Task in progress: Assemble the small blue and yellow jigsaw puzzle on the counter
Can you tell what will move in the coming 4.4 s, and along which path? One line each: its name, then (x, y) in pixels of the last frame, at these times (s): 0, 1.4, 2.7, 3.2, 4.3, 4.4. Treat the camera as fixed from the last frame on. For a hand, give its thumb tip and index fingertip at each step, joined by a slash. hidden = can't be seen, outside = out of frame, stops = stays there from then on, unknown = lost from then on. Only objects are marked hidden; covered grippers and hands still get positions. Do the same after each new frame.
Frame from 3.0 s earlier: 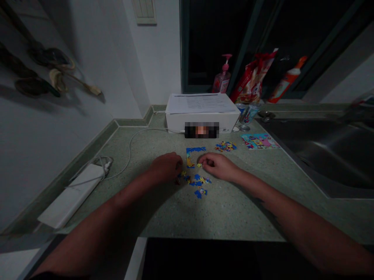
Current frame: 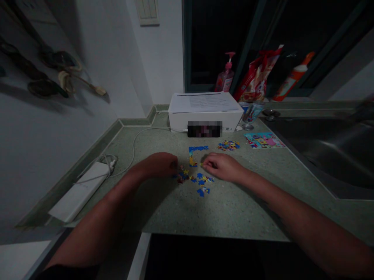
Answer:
left hand: (176, 170)/(177, 174) (183, 177)/(184, 180) (187, 162)/(191, 161) (189, 162)/(191, 162) (190, 168)/(196, 170) (190, 169)/(196, 169)
right hand: (205, 166)/(205, 169) (205, 165)/(205, 168) (204, 170)/(202, 171) (203, 163)/(200, 165) (210, 182)/(207, 178) (207, 181)/(205, 179)

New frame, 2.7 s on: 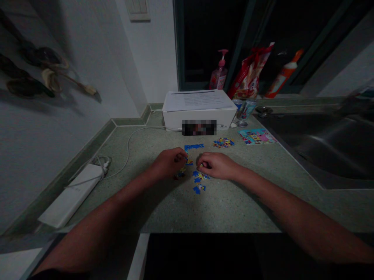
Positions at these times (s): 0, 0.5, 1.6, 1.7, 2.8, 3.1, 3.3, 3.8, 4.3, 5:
left hand: (183, 161)/(187, 160) (185, 161)/(187, 161) (186, 167)/(192, 168) (186, 167)/(192, 168) (176, 160)/(179, 163) (174, 162)/(177, 165) (174, 163)/(177, 166) (174, 179)/(171, 177) (176, 164)/(174, 170) (181, 169)/(183, 176)
right hand: (200, 168)/(198, 169) (199, 162)/(196, 163) (206, 180)/(203, 176) (203, 179)/(201, 177) (201, 172)/(197, 175) (200, 165)/(198, 169) (200, 165)/(199, 169) (201, 166)/(199, 170) (200, 166)/(199, 170) (200, 171)/(197, 172)

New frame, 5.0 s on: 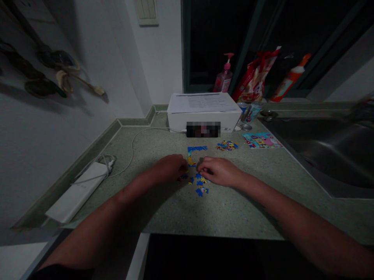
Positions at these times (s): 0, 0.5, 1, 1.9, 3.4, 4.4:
left hand: (184, 170)/(186, 177) (182, 169)/(185, 171) (185, 175)/(190, 179) (188, 177)/(194, 181) (174, 169)/(173, 173) (178, 163)/(180, 165)

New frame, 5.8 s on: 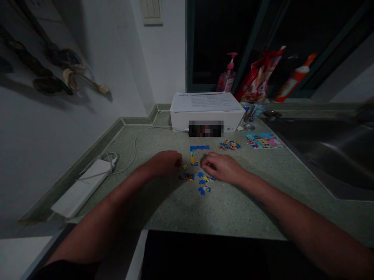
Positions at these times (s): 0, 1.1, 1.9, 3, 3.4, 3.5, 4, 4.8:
small blue jigsaw piece: hidden hidden (196, 166) (198, 164) (202, 158) (201, 159) (200, 160) (194, 160)
left hand: (176, 167)/(178, 169) (184, 175)/(184, 175) (191, 166)/(193, 166) (190, 163)/(192, 163) (186, 160)/(190, 161) (187, 162)/(193, 165) (191, 166)/(194, 168) (192, 164)/(196, 161)
right hand: (205, 166)/(204, 169) (204, 167)/(203, 170) (201, 169)/(195, 167) (201, 166)/(199, 165) (204, 160)/(204, 159) (204, 161)/(203, 160) (203, 161)/(202, 161) (203, 162)/(200, 163)

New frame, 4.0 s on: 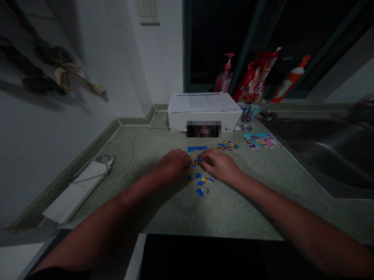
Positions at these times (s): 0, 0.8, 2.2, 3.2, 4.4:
small blue jigsaw piece: (198, 161) (192, 160) hidden hidden (174, 160)
left hand: (189, 167)/(192, 169) (190, 164)/(194, 161) (178, 174)/(178, 176) (186, 166)/(191, 170) (173, 160)/(177, 163)
right hand: (202, 162)/(200, 161) (201, 162)/(198, 163) (205, 159)/(200, 160) (200, 167)/(194, 165) (207, 156)/(203, 157)

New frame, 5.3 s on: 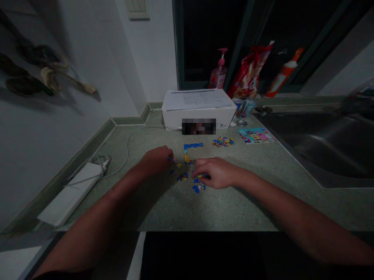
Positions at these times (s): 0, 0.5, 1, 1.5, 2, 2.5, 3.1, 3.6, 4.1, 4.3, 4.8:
small blue jigsaw piece with yellow edge: (195, 173) (195, 174) (192, 163) stops
left hand: (170, 158)/(174, 162) (173, 158)/(176, 161) (186, 164)/(189, 160) (186, 162)/(189, 162) (186, 161)/(189, 162) (188, 160)/(189, 163) (182, 163)/(189, 170) unknown
right hand: (201, 180)/(192, 181) (201, 183)/(196, 182) (192, 163)/(193, 161) (192, 164)/(192, 160) (195, 163)/(191, 163) (194, 163)/(189, 163) (197, 163)/(194, 164) stops

